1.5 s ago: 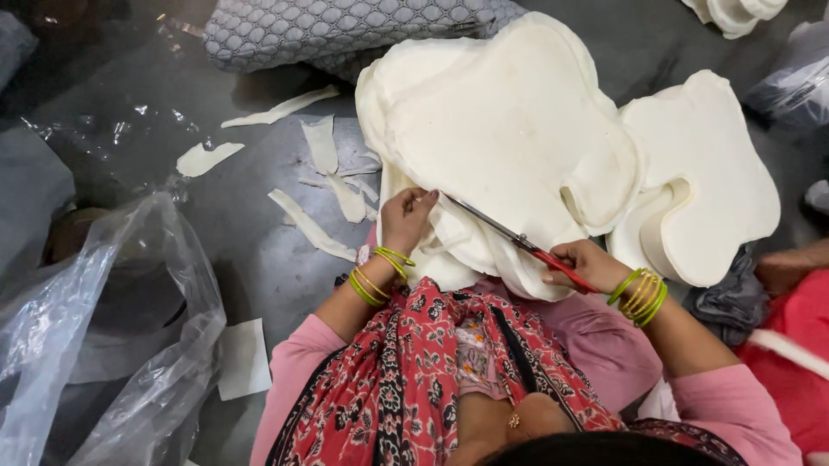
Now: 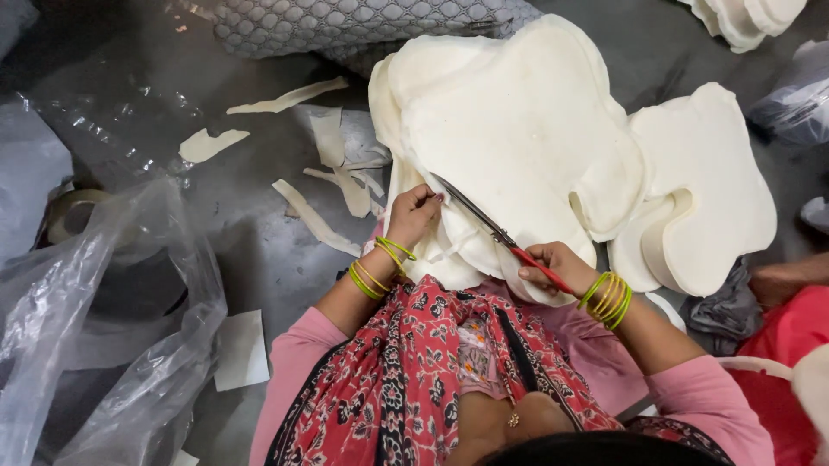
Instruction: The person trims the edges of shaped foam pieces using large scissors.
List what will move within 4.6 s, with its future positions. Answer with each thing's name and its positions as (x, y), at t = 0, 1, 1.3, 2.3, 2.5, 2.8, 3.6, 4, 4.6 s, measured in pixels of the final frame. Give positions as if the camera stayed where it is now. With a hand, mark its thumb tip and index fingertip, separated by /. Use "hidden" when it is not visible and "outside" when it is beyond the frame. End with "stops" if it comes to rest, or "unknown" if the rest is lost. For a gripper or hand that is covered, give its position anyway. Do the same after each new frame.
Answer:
large red-handled scissors: (504, 238) (499, 247) (483, 238) (456, 233) (456, 232) (457, 233) (441, 203) (435, 206) (523, 234)
cream contoured foam cushion: (516, 149) (526, 152) (524, 152) (543, 152) (545, 151) (548, 150) (548, 146) (552, 149) (558, 159)
thin cream foam strip: (442, 223) (434, 212) (433, 212) (430, 208) (430, 206) (424, 192) (423, 208) (419, 209) (396, 161)
left hand: (438, 198)/(440, 204) (432, 179)/(430, 183) (432, 183)/(432, 186) (434, 181)/(434, 184) (433, 180)/(432, 185) (426, 145)/(424, 148) (425, 154)/(425, 155) (426, 155)/(425, 157) (383, 111)/(373, 92)
right hand: (520, 273)/(524, 277) (515, 282)/(516, 290) (491, 278)/(493, 280) (453, 269)/(457, 280) (450, 271)/(453, 277) (457, 268)/(458, 282) (440, 234)/(438, 253) (432, 232)/(425, 251) (522, 274)/(522, 292)

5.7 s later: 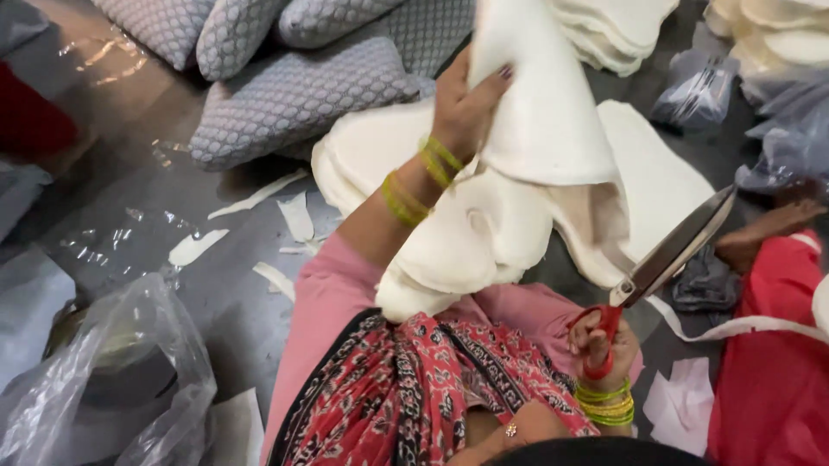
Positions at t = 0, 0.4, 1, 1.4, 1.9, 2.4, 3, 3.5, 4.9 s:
large red-handled scissors: (628, 290) (570, 284) (525, 330) (507, 333) (481, 319) (478, 321) (464, 301) (456, 297) (441, 276)
cream contoured foam cushion: (551, 123) (437, 158) (431, 180) (433, 182) (430, 181) (427, 178) stops
left hand: (503, 81)/(505, 54) (415, 231)/(422, 231) (429, 283)/(423, 287) (428, 288)/(428, 291) (433, 290)/(434, 292) (434, 288)/(433, 292) (434, 291)/(432, 291) (435, 291)/(433, 293) (403, 228)/(399, 231)
right hand: (600, 334)/(589, 324) (563, 332)/(557, 321) (551, 371)/(549, 364) (536, 372)/(535, 367) (502, 354)/(498, 350) (493, 355)/(495, 356) (486, 329)/(486, 341) (468, 326)/(472, 338) (459, 299)/(453, 319)

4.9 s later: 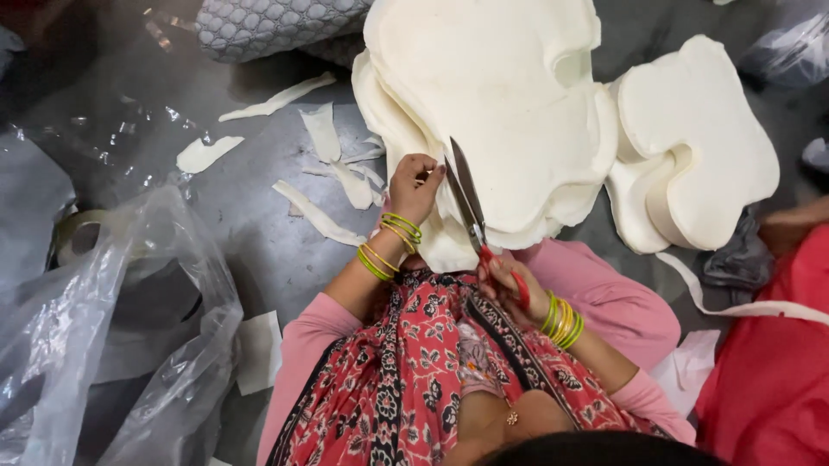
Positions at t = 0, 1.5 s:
large red-handled scissors: (478, 233) (466, 217)
right hand: (494, 262)/(483, 282) (464, 243)/(467, 262)

